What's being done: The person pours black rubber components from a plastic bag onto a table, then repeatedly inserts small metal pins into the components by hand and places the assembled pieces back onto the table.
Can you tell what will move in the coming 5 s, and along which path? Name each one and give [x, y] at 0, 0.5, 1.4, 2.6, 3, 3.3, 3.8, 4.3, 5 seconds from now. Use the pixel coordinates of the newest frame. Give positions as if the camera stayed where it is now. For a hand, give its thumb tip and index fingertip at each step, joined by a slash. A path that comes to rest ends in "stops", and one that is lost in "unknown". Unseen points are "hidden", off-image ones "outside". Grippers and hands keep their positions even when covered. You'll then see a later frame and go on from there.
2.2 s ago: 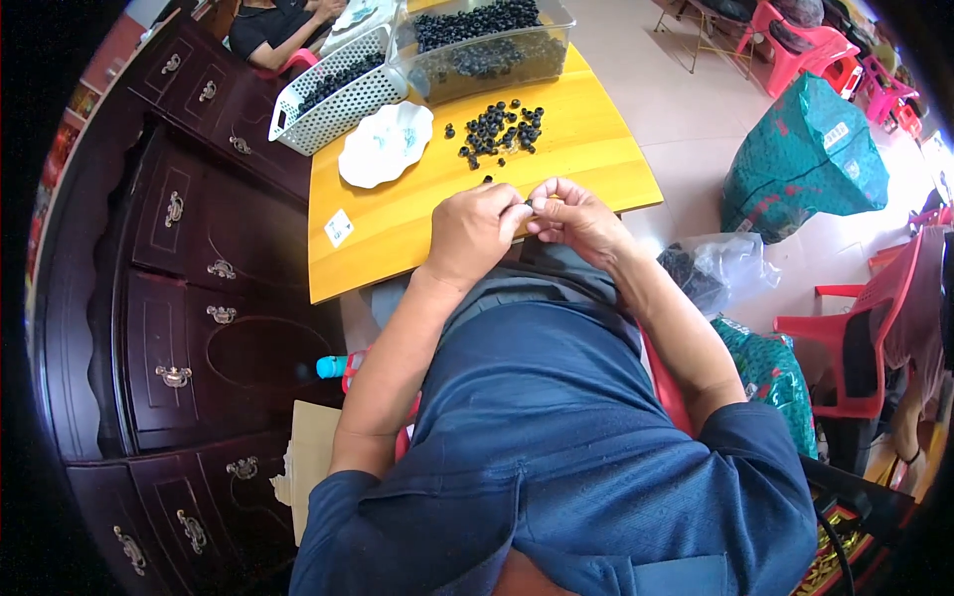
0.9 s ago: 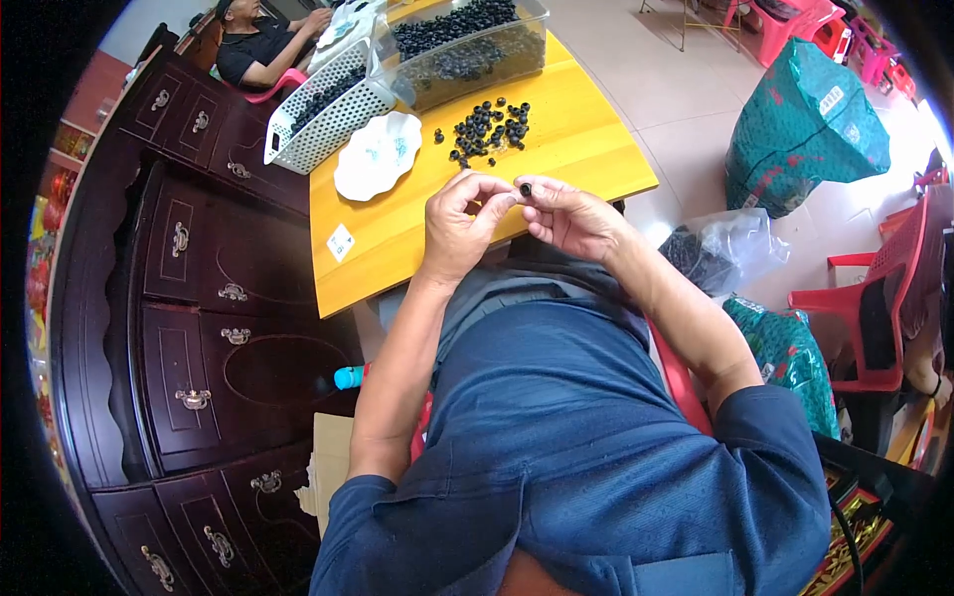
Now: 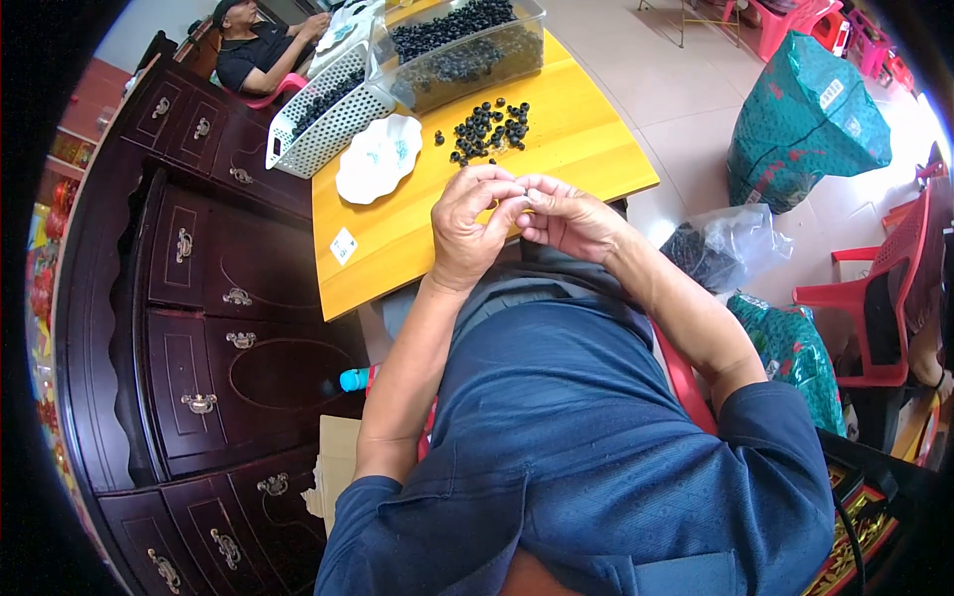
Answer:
small black rubber component: [526, 192] [527, 189] [529, 183] [523, 190] [522, 192] [521, 194] [521, 207] [518, 219] [464, 201]
left hand: [522, 201]/[517, 193] [515, 196]/[513, 183] [488, 160]/[489, 152] [511, 197]/[507, 192] [514, 199]/[509, 193] [516, 200]/[510, 194] [524, 220]/[519, 193] [527, 233]/[524, 221] [469, 207]/[472, 194]
right hand: [536, 191]/[518, 185] [532, 194]/[516, 189] [540, 182]/[523, 178] [536, 188]/[522, 184] [535, 189]/[521, 184] [534, 188]/[521, 187] [533, 198]/[520, 195] [531, 219]/[522, 204] [523, 201]/[525, 204]

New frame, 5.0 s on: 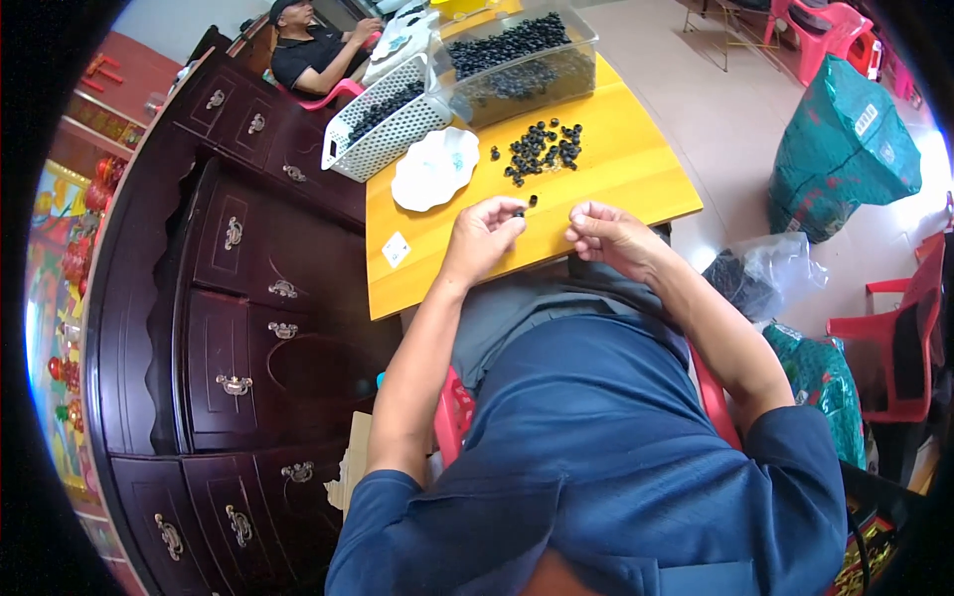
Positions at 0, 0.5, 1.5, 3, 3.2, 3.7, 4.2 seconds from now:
left hand: [523, 221]/[527, 209] [368, 119]/[367, 113] [547, 169]/[547, 165] [505, 210]/[506, 204] [503, 210]/[506, 208] [510, 207]/[515, 202] [523, 210]/[527, 206]
right hand: [575, 219]/[577, 221] [573, 221]/[576, 223] [578, 216]/[579, 220] [544, 197]/[540, 180] [541, 198]/[541, 188] [538, 210]/[537, 199] [539, 213]/[535, 203]

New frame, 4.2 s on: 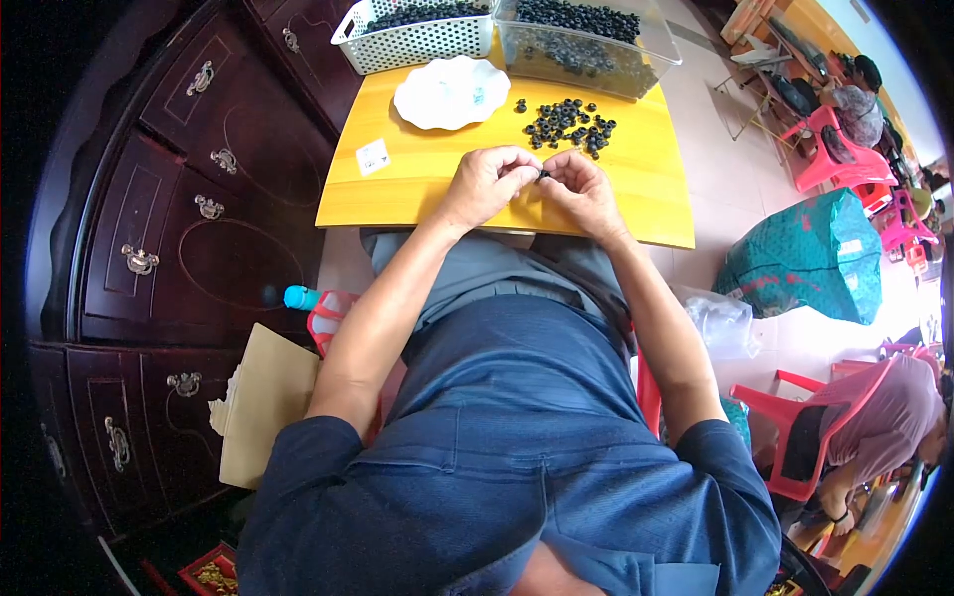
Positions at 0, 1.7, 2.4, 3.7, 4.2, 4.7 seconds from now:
small black rubber component: [543, 174] [554, 184] [565, 172] [567, 174] [563, 174] [550, 173]
left hand: [533, 173]/[537, 171] [546, 169]/[540, 175] [535, 157]/[536, 147] [562, 180]/[559, 162] [564, 187]/[573, 163] [558, 185]/[553, 168]
right hand: [542, 183]/[542, 171] [560, 186]/[556, 177] [572, 173]/[568, 166] [578, 171]/[569, 165] [573, 166]/[576, 161] [560, 161]/[568, 162]

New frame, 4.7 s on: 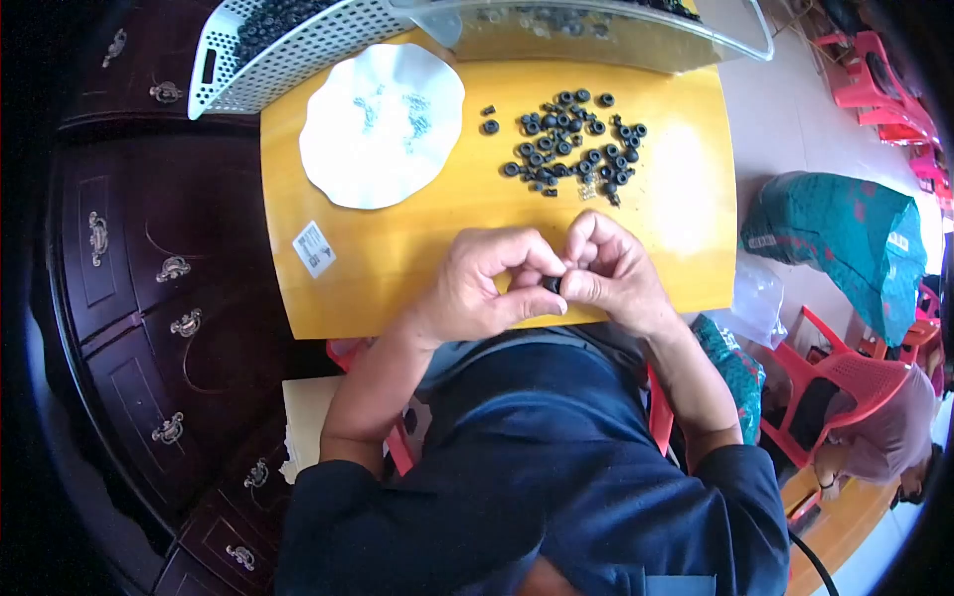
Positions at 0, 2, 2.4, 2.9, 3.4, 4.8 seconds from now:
left hand: [564, 309]/[556, 279] [579, 231]/[575, 227] [554, 252]/[550, 247] [539, 263]/[545, 263] [533, 274]/[536, 274] [574, 380]/[577, 386]
right hand: [565, 285]/[577, 253] outside [667, 332]/[688, 325] [569, 198]/[567, 186] [553, 181]/[555, 166] [623, 338]/[595, 340]

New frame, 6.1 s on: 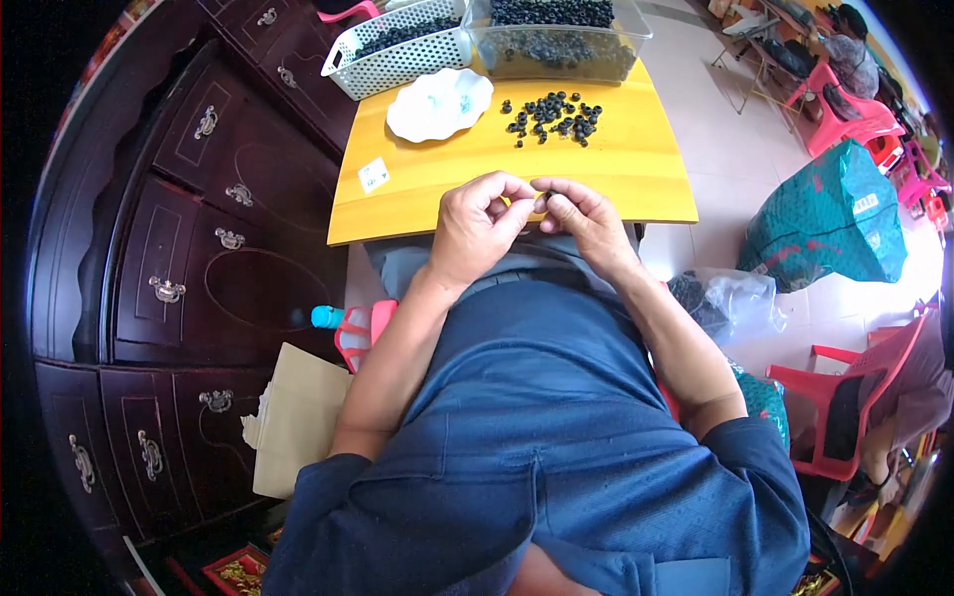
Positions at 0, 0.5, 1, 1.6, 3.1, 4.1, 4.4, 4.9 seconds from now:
left hand: [526, 203]/[526, 199] [530, 203]/[529, 197] [536, 218]/[534, 210] [538, 214]/[532, 210] [532, 208]/[534, 185] [517, 147]/[515, 135] [518, 151]/[512, 149] [524, 189]/[528, 179]
right hand: [552, 198]/[534, 190] [554, 199]/[539, 193] [549, 212]/[534, 202] [551, 211]/[542, 206] [564, 198]/[549, 192] [573, 186]/[558, 178] stops

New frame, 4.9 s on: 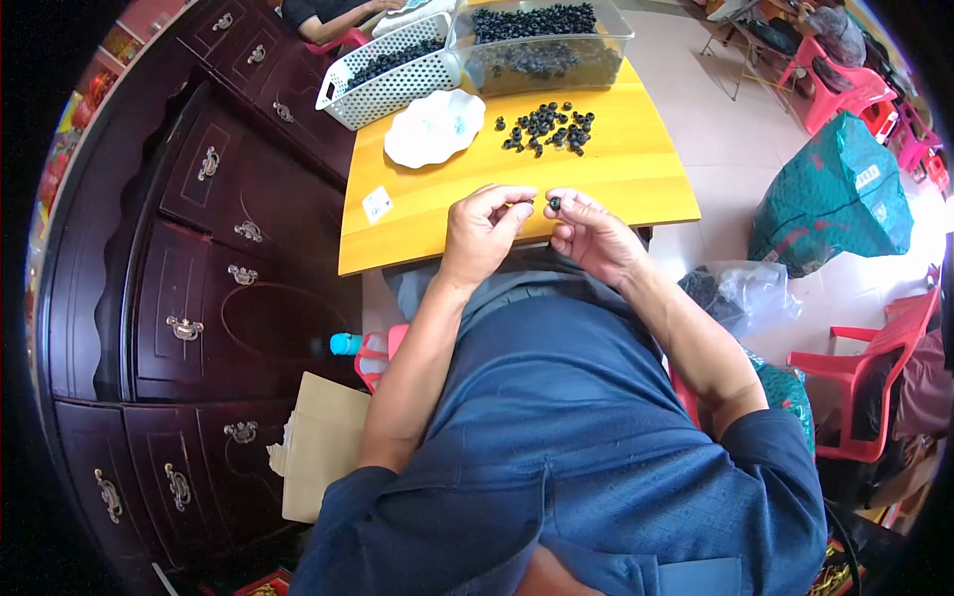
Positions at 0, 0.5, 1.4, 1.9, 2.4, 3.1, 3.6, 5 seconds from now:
left hand: [525, 205]/[528, 195] [536, 211]/[535, 205] [542, 220]/[542, 210] [544, 219]/[540, 211] [547, 222]/[544, 213] [544, 217]/[540, 211] [537, 223]/[536, 210] [537, 232]/[534, 220]
right hand: [568, 202]/[556, 196] [566, 203]/[554, 198] [564, 208]/[557, 207] [563, 207]/[554, 208] [563, 207]/[554, 207] [563, 207]/[554, 205] [560, 212]/[553, 208] [545, 216]/[546, 212]

